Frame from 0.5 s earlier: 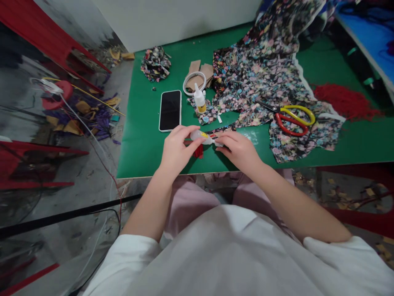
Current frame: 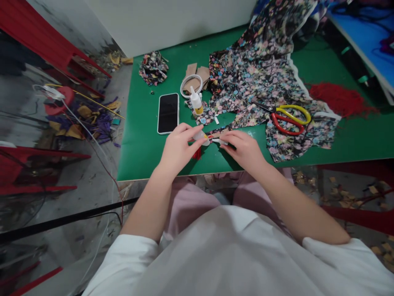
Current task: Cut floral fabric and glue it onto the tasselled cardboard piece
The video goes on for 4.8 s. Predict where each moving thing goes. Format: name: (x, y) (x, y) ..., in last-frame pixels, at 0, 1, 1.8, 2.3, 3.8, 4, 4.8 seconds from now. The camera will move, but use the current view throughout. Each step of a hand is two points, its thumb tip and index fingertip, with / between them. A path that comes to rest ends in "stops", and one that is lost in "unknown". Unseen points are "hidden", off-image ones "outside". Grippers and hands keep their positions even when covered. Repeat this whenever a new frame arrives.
translucent glue bottle with yellow label: (199, 136) (203, 133) (203, 136) (200, 139) (198, 131) (201, 134) (208, 135)
white nozzle cap: (220, 141) (224, 140) (222, 142) (223, 142) (223, 142) (223, 142) (228, 140)
left hand: (205, 139)/(204, 126) (209, 134)/(208, 122) (208, 137)/(205, 123) (202, 139)/(199, 126) (208, 135)/(203, 123) (209, 136)/(205, 125) (214, 138)/(212, 126)
right hand: (223, 144)/(218, 140) (226, 144)/(222, 140) (225, 145)/(222, 142) (225, 145)/(222, 142) (225, 145)/(222, 142) (225, 145)/(222, 142) (231, 144)/(227, 140)

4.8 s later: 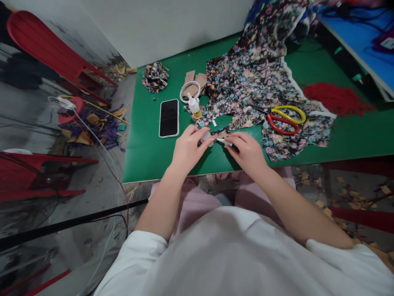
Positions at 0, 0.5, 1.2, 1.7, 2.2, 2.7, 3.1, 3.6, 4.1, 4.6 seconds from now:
translucent glue bottle with yellow label: (205, 137) (181, 141) (166, 143) (180, 148) (191, 152) (186, 151) (144, 100) (147, 101) (138, 118) (155, 115)
white nozzle cap: (225, 141) (225, 143) (228, 143) (239, 142) (209, 153) (192, 128) (181, 112) (169, 96) (164, 99) (136, 92)
left hand: (211, 140)/(209, 129) (173, 136)/(173, 133) (155, 135)/(169, 135) (162, 140)/(175, 133) (178, 153)/(181, 142) (185, 160)/(185, 150) (152, 105)/(149, 103) (144, 109)/(139, 100) (140, 126)/(131, 115) (160, 124)/(153, 112)
right hand: (228, 145)/(223, 142) (228, 145)/(226, 141) (235, 140)/(232, 138) (246, 150)/(251, 131) (217, 163)/(207, 147) (203, 139)/(196, 123) (210, 119)/(210, 112) (171, 103)/(165, 86) (167, 105)/(158, 95) (132, 99)/(138, 92)

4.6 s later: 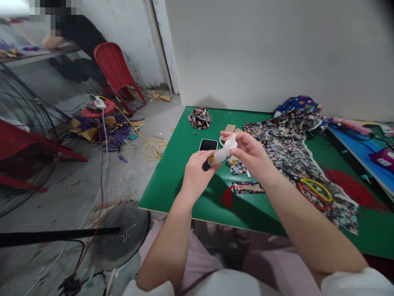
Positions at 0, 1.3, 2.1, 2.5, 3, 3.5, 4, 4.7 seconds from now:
translucent glue bottle with yellow label: (219, 156) (219, 160) (225, 156) (230, 165) (224, 162) (188, 131) (194, 121) (196, 123)
white nozzle cap: (231, 143) (220, 138) (231, 143) (237, 151) (236, 153) (187, 124) (193, 114) (194, 115)
left hand: (220, 164)/(218, 153) (223, 163)/(225, 159) (228, 164)/(223, 155) (235, 172)/(229, 162) (230, 169)/(225, 159) (191, 136)/(186, 132) (200, 127)/(192, 122) (225, 167)/(225, 157)
right hand: (230, 148)/(228, 141) (233, 140)/(222, 135) (230, 151)/(225, 141) (238, 153)/(230, 147) (229, 158)/(232, 151) (255, 168)/(253, 165) (252, 172)/(248, 172) (230, 157)/(235, 151)

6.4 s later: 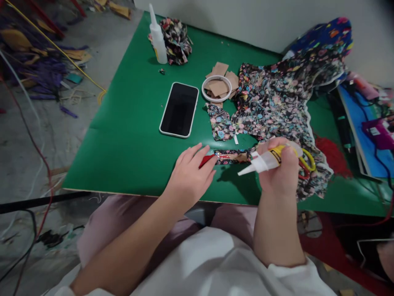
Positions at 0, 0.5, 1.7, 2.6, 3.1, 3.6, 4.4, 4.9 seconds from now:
translucent glue bottle with yellow label: (268, 160) (254, 154) (244, 156) (242, 155) (243, 156) (263, 153) (246, 152) (244, 154)
left hand: (213, 171)/(217, 161) (218, 170)/(219, 161) (208, 161)/(209, 157) stops
right hand: (284, 147)/(270, 150) (250, 144)/(250, 148) (241, 146)/(239, 153) (238, 146)/(240, 153) (237, 146)/(239, 152) (263, 142)/(263, 143) (248, 143)/(243, 144) (245, 145)/(242, 146)

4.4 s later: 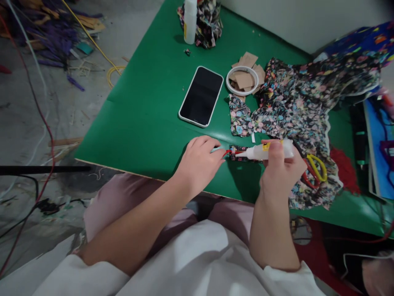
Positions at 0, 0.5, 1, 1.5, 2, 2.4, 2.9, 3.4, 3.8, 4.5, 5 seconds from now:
translucent glue bottle with yellow label: (268, 150) (266, 152) (265, 152) (264, 152) (263, 152) (264, 152) (263, 152) (263, 154) (262, 154) (264, 154) (263, 157)
right hand: (274, 141)/(264, 142) (270, 143)/(263, 144) (268, 143)/(261, 144) (266, 144)/(260, 145) (266, 144)/(259, 144) (266, 144)/(260, 145) (265, 144)/(259, 144) (264, 145)/(259, 146) (262, 147)/(258, 148) (261, 147)/(259, 148) (259, 152)/(259, 151)

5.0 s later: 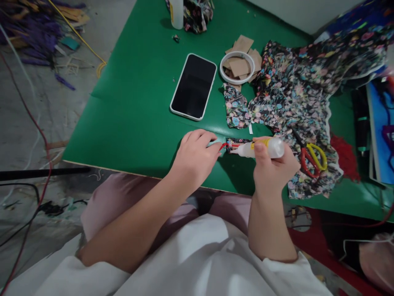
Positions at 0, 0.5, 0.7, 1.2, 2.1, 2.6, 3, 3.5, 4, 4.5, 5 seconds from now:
translucent glue bottle with yellow label: (261, 149) (268, 151) (272, 152) (259, 149) (265, 149) (263, 148) (275, 148) (261, 146) (257, 147) (262, 150) (272, 151)
right hand: (256, 143)/(256, 143) (261, 145)/(261, 146) (265, 146)/(265, 146) (250, 145)/(252, 144) (256, 145)/(258, 145) (253, 143)/(256, 143) (267, 142)/(268, 144) (250, 141)/(253, 142) (246, 143)/(249, 144) (251, 145)/(254, 147) (262, 145)/(265, 146)

